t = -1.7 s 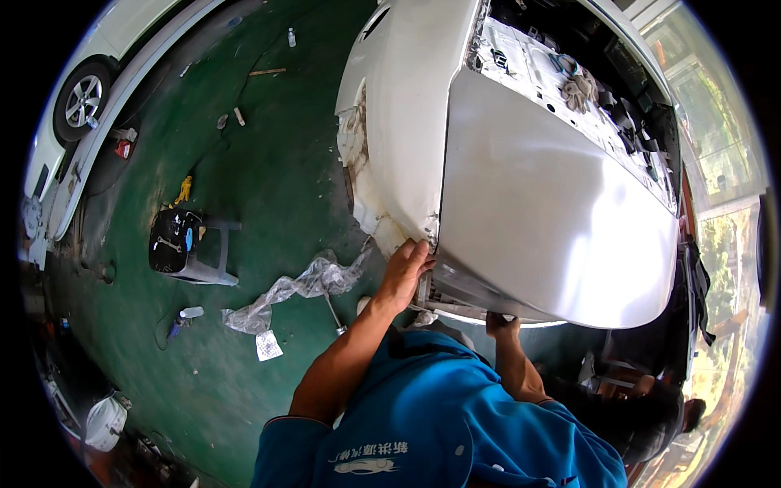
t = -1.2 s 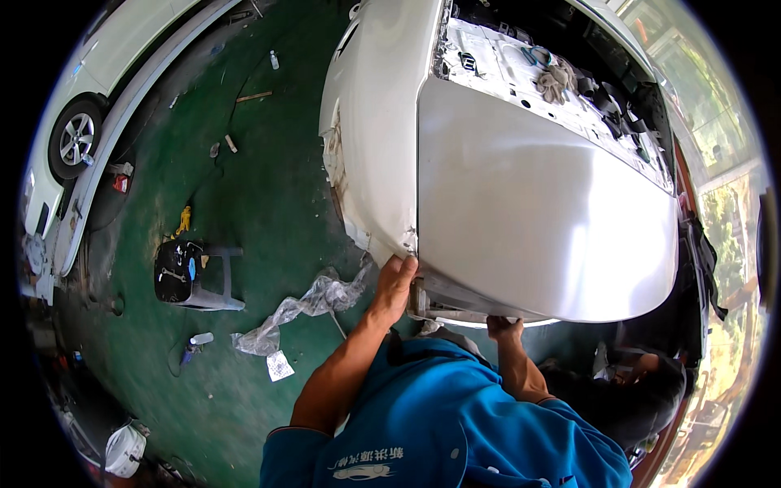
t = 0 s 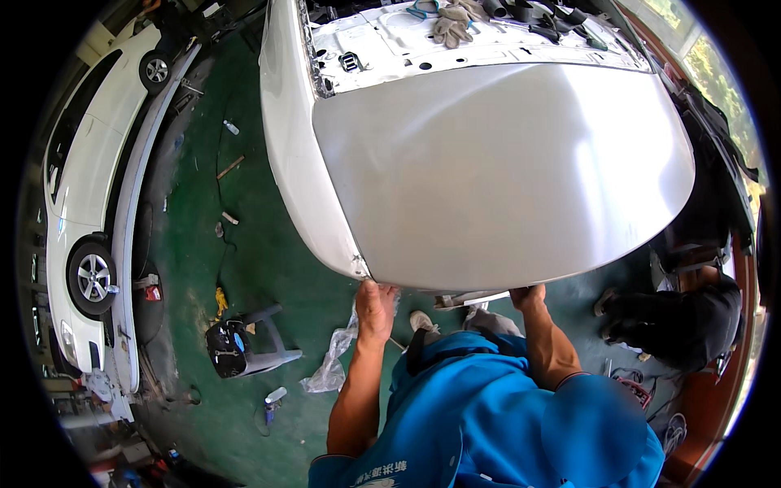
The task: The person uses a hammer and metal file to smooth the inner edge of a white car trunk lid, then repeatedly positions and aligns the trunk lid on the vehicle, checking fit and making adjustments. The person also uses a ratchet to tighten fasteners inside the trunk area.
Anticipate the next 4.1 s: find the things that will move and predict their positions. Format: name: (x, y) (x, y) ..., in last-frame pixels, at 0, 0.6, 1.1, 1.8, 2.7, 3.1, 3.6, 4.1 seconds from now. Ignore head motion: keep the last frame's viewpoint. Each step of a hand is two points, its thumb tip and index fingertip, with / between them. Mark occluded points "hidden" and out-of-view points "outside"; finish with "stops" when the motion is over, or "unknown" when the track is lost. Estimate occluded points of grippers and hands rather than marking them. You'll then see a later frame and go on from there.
grey car trunk lid: (506, 177) (495, 180) (497, 181) (514, 161) (505, 128) stops
left hand: (364, 287)/(384, 261) (360, 288)/(377, 258) (354, 291)/(369, 261) (336, 294)/(341, 266) (344, 283)/(351, 259) (494, 264)/(454, 261) (629, 227)/(618, 208) (647, 217)/(638, 205)
right hand: (534, 267)/(523, 265) (542, 263)/(529, 260) (551, 260)/(538, 254) (549, 266)/(527, 267) (582, 323)/(572, 327) (601, 321)/(595, 323) (619, 274)/(612, 279) (618, 234)/(607, 239)

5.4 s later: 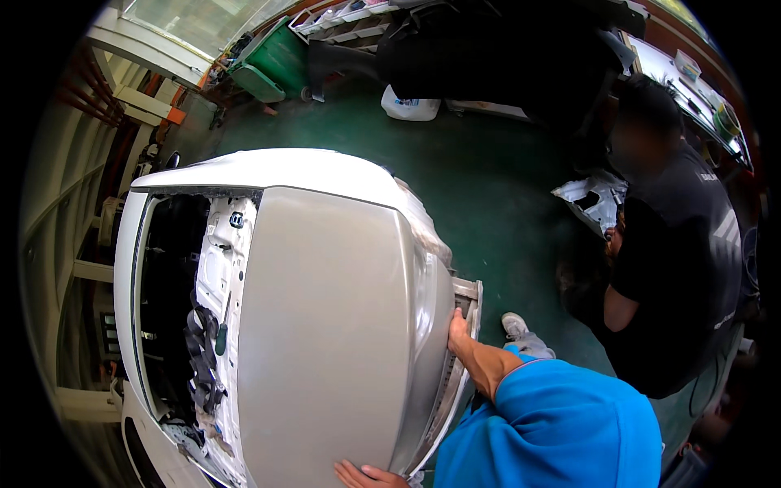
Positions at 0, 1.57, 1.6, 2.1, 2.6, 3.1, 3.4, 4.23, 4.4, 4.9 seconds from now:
grey car trunk lid: (336, 329) (340, 362) (340, 370) (325, 353) stops
thin white pull cord: hidden hidden hidden hidden hidden (413, 310) (412, 314) (424, 311) (430, 329) (418, 307)
left hand: (365, 468)/(346, 463) outside outside (443, 452)/(445, 447) (427, 454)/(428, 452) (436, 453)/(433, 451) (442, 464)/(441, 463) (469, 457)/(467, 456) stops
right hand: (458, 307)/(446, 315) (466, 309)/(461, 323) (466, 315)/(462, 328) (468, 302)/(467, 303) (417, 310)/(413, 299) (423, 312)/(410, 300) (425, 317)/(411, 309) (433, 317)/(427, 315) (440, 330)/(438, 330) (423, 311)/(417, 307)

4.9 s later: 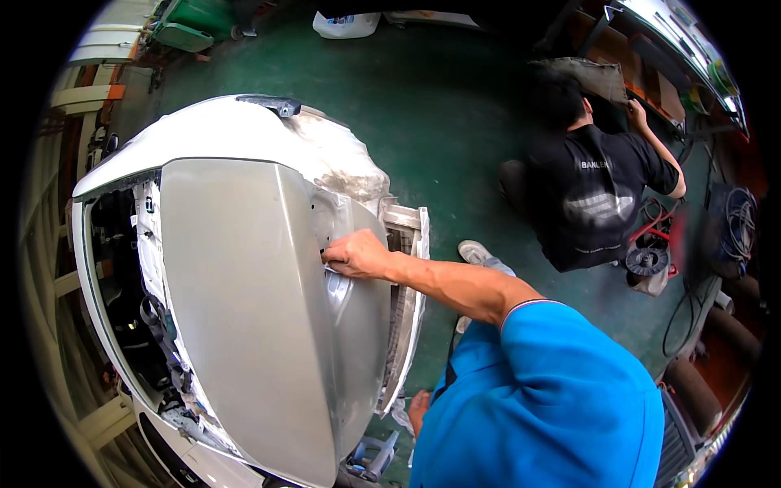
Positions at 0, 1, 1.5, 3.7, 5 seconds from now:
grey car trunk lid: (256, 311) (256, 311) (289, 367) hidden (220, 463)
thin white pull cord: (327, 264) (352, 249) (343, 213) hidden hidden
left hand: (425, 396)/(427, 391) (393, 390)/(400, 382) (391, 410)/(391, 392) (349, 377)/(356, 380) (353, 377)/(359, 380)
right hand: (334, 266)/(328, 262) (359, 216)/(372, 226) (332, 186)/(346, 178) (198, 276)/(202, 256) (234, 371)/(226, 366)

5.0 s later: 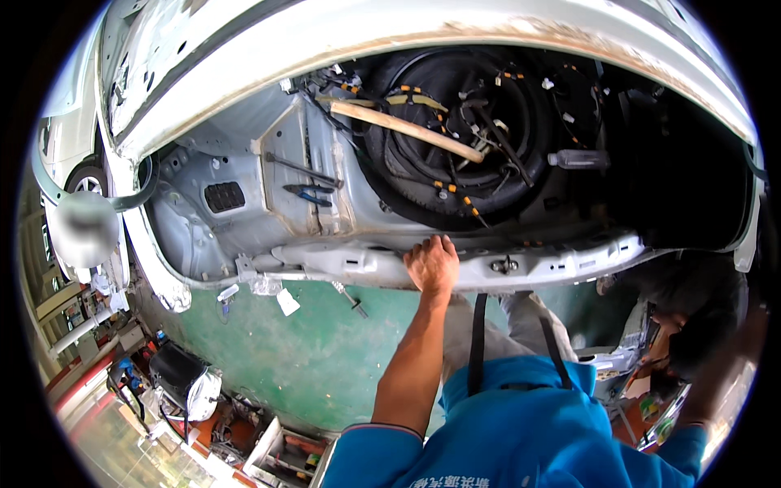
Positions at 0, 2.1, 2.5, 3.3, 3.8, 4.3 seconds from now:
metal slide hammer with hook: (342, 289) (347, 302) (344, 325) (434, 413) (479, 435) (493, 405)
left hand: (445, 238)/(439, 247) (347, 308)/(363, 308) (348, 333)/(361, 336) (408, 350)/(415, 350) (488, 355)/(488, 358) (516, 309)/(516, 312)
right hand: (722, 236)/(728, 211) (556, 265)/(573, 250) (338, 341)/(353, 321) (434, 431)/(439, 405) (477, 438)/(476, 412) (483, 408)/(487, 400)

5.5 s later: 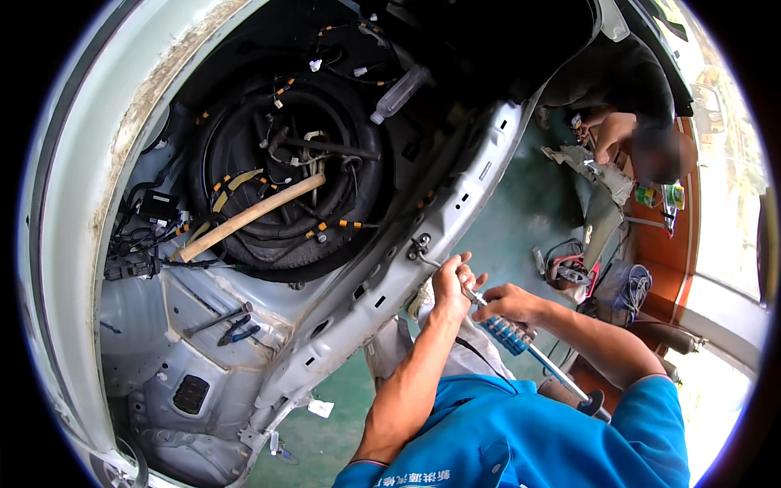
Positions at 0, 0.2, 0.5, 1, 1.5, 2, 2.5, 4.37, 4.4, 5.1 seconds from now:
metal slide hammer with hook: (503, 329) (506, 331) (505, 338) (518, 355) (494, 339) (496, 321) (452, 281) hidden hidden hidden
ratchet wrench with socket: hidden hidden hidden hidden hidden hidden hidden (481, 175) (466, 174) (385, 224)
left hand: (459, 257)/(469, 255) (461, 260)/(471, 259) (460, 262)/(471, 260) (460, 264)/(472, 264) (436, 281)/(452, 283) (371, 282)/(354, 269) (268, 323)/(242, 321) (374, 272)/(361, 267) (370, 272)/(357, 265) (403, 221)/(393, 212)
right hand: (478, 317)/(485, 312) (480, 322)/(486, 320) (474, 322)/(482, 324) (542, 391)/(541, 384) (504, 355)/(507, 343) (493, 330)/(496, 323) (448, 281)/(452, 280) (482, 198)/(474, 173) (464, 191)/(459, 173) (378, 225)/(380, 207)

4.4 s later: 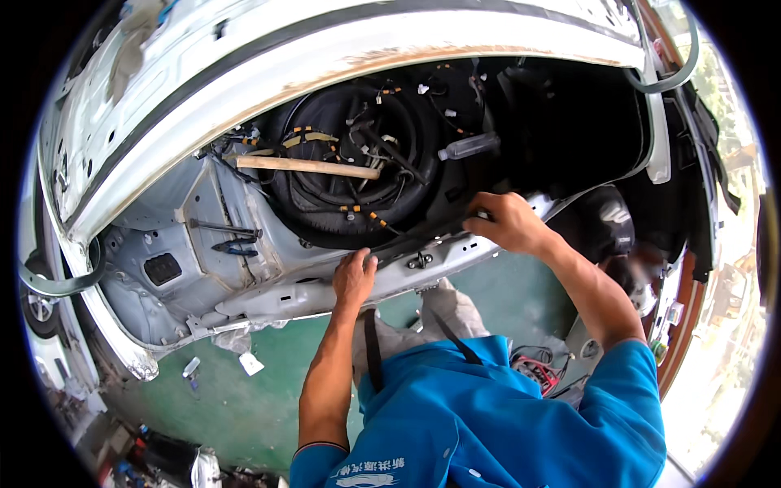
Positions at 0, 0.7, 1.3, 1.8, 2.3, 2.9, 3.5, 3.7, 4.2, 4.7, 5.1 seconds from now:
ratchet wrench with socket: (481, 216) (407, 227) (428, 209) (439, 212) (420, 217) (422, 199) (425, 185) (432, 194) (425, 213) (452, 198) (416, 206)
left hand: (374, 260)/(366, 250) (421, 233)/(417, 225) (415, 230)/(417, 225) (419, 237)/(421, 230) (416, 233)/(416, 224) (428, 226)/(419, 214) (429, 204)/(414, 200) (439, 213)/(425, 204) (426, 221)/(419, 213) (453, 212)/(439, 209) (432, 217)/(413, 207)
right hand: (473, 226)/(476, 214) (404, 222)/(411, 213) (423, 209)/(427, 220) (414, 201)/(418, 218) (417, 236)/(426, 237) (425, 181)/(422, 170) (431, 193)/(426, 185) (440, 201)/(440, 194) (421, 224)/(427, 230) (469, 187)/(458, 178) (415, 216)/(421, 204)

